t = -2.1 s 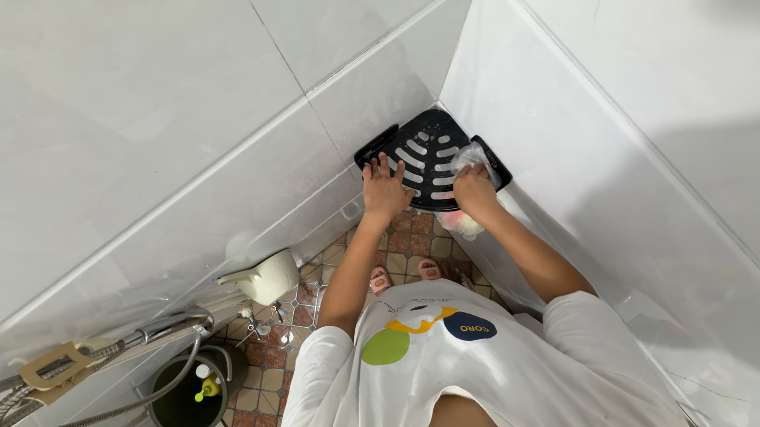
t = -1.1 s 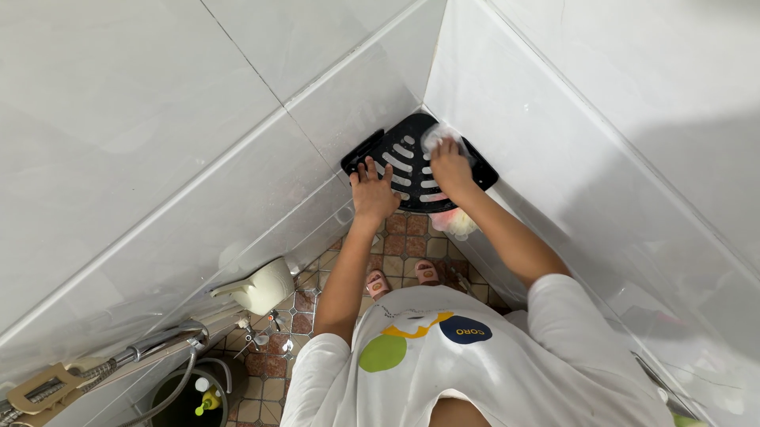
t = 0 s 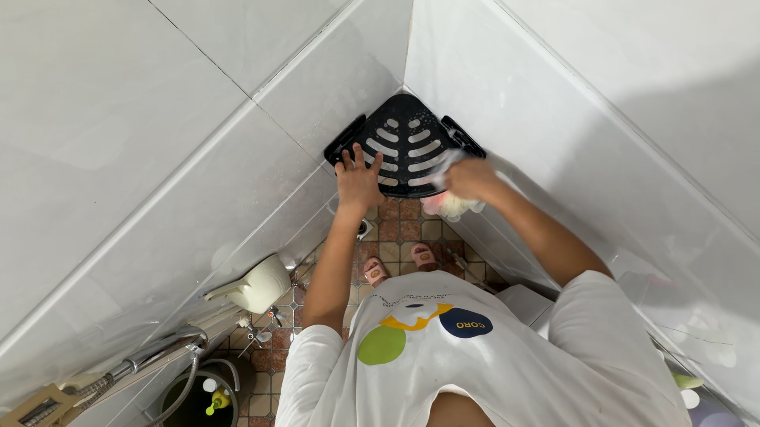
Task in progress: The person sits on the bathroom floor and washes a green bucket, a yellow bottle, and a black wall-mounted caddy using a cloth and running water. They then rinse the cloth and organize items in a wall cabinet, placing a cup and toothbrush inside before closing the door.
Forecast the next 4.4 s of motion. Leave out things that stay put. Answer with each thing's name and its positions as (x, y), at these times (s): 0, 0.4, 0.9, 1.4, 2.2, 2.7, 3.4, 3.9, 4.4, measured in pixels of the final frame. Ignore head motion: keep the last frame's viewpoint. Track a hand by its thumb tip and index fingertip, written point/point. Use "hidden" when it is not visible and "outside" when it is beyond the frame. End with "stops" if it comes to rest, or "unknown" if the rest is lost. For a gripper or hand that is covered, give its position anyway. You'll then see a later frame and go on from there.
white cleaning cloth: (446, 170) (439, 134) (445, 138) (443, 139) (375, 144) (389, 174) (422, 173) (445, 172) (380, 173)
left hand: (385, 202)/(379, 154) (383, 200)/(381, 153) (383, 200)/(382, 153) (379, 199)/(381, 155) (391, 199)/(340, 152) (389, 193)/(348, 153) (381, 195)/(336, 145) (381, 196)/(356, 180) (382, 196)/(350, 159)
right hand: (448, 186)/(457, 190) (430, 151)/(428, 135) (435, 154)/(438, 137) (455, 155)/(444, 145) (369, 169)/(350, 151) (393, 177)/(387, 161) (338, 162)/(338, 170) (444, 177)/(456, 171) (382, 200)/(378, 185)

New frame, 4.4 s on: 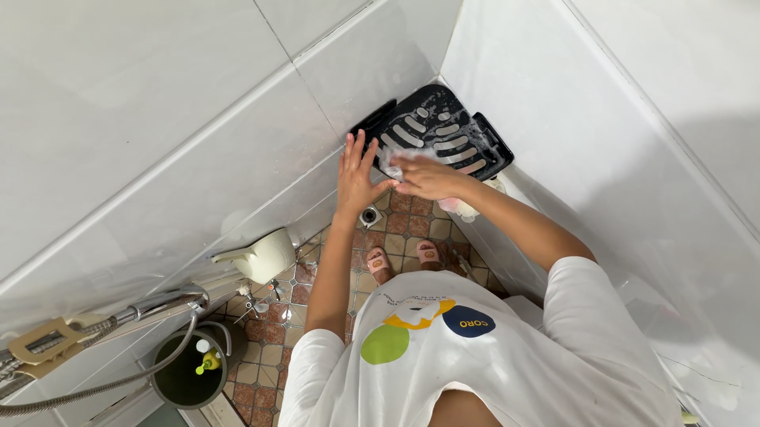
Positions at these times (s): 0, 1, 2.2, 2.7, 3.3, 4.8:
white cleaning cloth: (401, 161) (406, 182) (502, 187) (512, 210) (508, 169) (398, 134)
pink and cream bath pouf: (467, 205) (467, 205) (467, 205) (482, 209) (451, 245) (289, 285)
left hand: (400, 184)/(374, 141) (334, 184)/(342, 163) (424, 224)/(428, 211) (487, 184)/(488, 190) (446, 200)/(445, 196) (284, 243)/(293, 243)
right hand: (399, 188)/(396, 173) (414, 199)/(402, 181) (495, 204)/(491, 196) (523, 216)/(526, 215) (504, 189)/(511, 171) (375, 142)/(386, 118)

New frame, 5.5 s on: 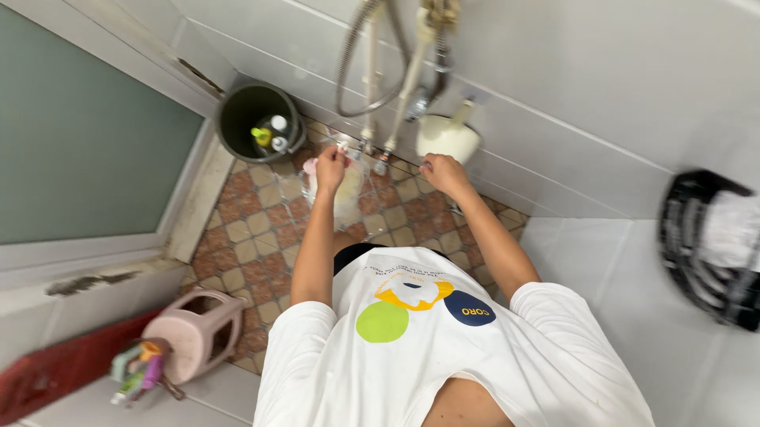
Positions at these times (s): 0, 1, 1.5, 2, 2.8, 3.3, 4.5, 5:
pink and cream bath pouf: (335, 181) (323, 140) (343, 147) (339, 150) (356, 174) (351, 165) (351, 179) (352, 170)
left hand: (343, 150)/(347, 153) (321, 135)/(325, 137) (343, 146)/(346, 145) (345, 149)/(347, 148) (362, 152)/(364, 153) (356, 155)/(370, 163) (357, 168)/(362, 168) (356, 160)/(364, 163)
right hand: (422, 169)/(426, 164) (372, 153)/(376, 151) (372, 146)/(376, 140) (362, 164)/(366, 162) (370, 167)/(365, 163) (358, 159)/(365, 157) (369, 159)/(367, 157) (349, 166)/(356, 162)

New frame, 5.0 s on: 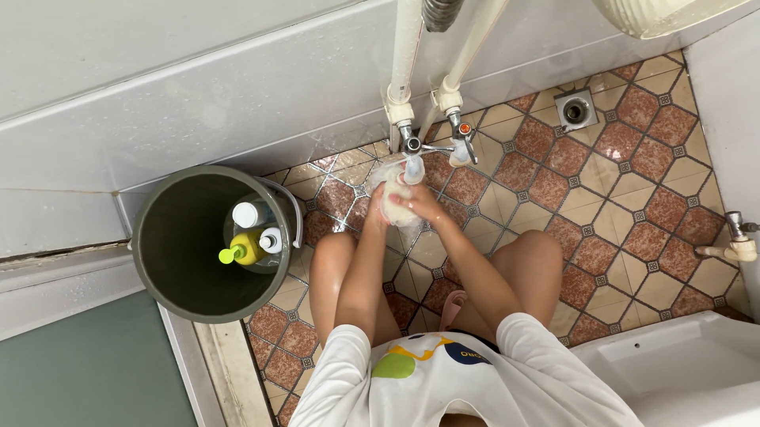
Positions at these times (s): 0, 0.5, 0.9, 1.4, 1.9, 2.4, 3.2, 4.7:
pink and cream bath pouf: (399, 199) (399, 200) (397, 187) (406, 205) (409, 205) (400, 196) (407, 208) (433, 212)
left hand: (385, 179)/(399, 174) (396, 187)/(388, 171) (390, 173)/(402, 174) (393, 178)/(407, 179) (394, 163)/(396, 156) (389, 175)/(414, 178) (393, 176)/(393, 171) (418, 209)/(406, 186)
right hand: (389, 197)/(391, 182) (402, 180)/(405, 179) (391, 212)/(395, 203) (406, 181)/(404, 172) (424, 182)/(407, 181) (400, 172)/(405, 168) (407, 179)/(413, 180) (449, 185)/(443, 171)

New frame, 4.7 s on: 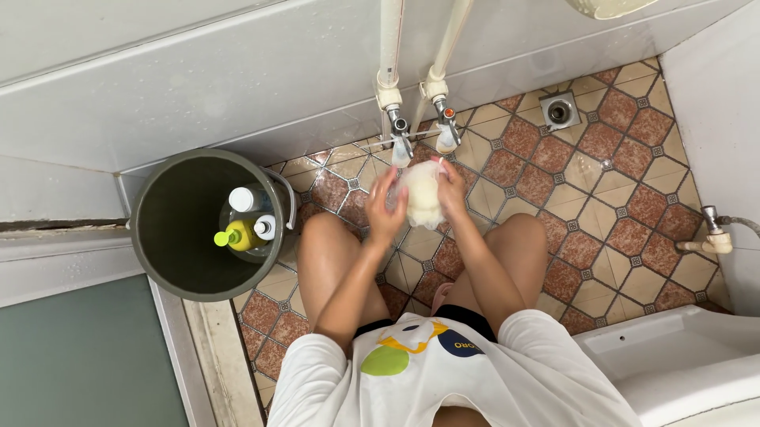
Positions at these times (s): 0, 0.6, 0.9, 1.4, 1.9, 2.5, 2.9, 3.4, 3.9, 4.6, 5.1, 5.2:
pink and cream bath pouf: (422, 193) (399, 214) (406, 215) (426, 196) (407, 215) (447, 186) (516, 181) outside outside hidden hidden hidden
left hand: (407, 186)/(395, 164) (406, 219)/(415, 213) (423, 227)/(423, 219) (392, 187)/(435, 188) (410, 232)/(420, 217) (452, 203)/(446, 197) (529, 200)/(533, 153) outside unknown
right hand: (438, 171)/(433, 159) (387, 223)/(392, 171) (394, 213)/(398, 194) (436, 183)/(449, 178) (406, 223)/(400, 193) (444, 180)/(449, 184) (551, 158)/(554, 166) unknown

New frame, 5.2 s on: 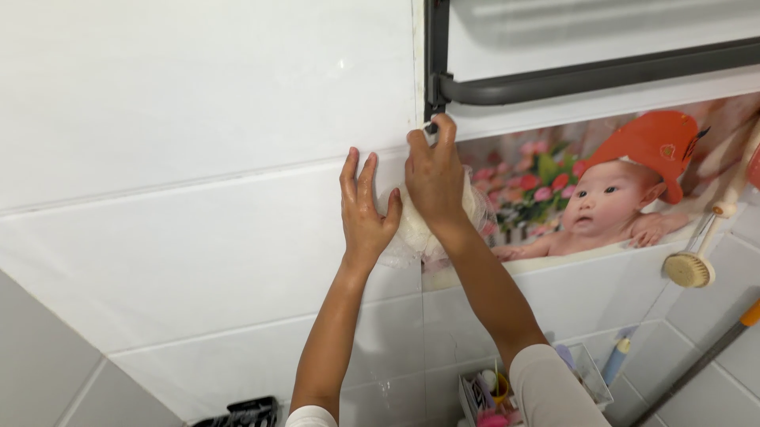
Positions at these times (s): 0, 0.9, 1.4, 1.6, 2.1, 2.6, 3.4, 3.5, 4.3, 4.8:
pink and cream bath pouf: (436, 221) hidden hidden hidden hidden (394, 256) hidden hidden hidden hidden
small purple box of sachets: (480, 393) (480, 393) (480, 393) (480, 393) (480, 393) (479, 383) outside outside outside hidden
left hand: (395, 190)/(372, 154) outside outside outside outside outside/(427, 410) outside outside outside unknown
right hand: (416, 152)/(413, 138) outside outside outside outside/(502, 413) (474, 398)/(492, 389) outside outside outside unknown

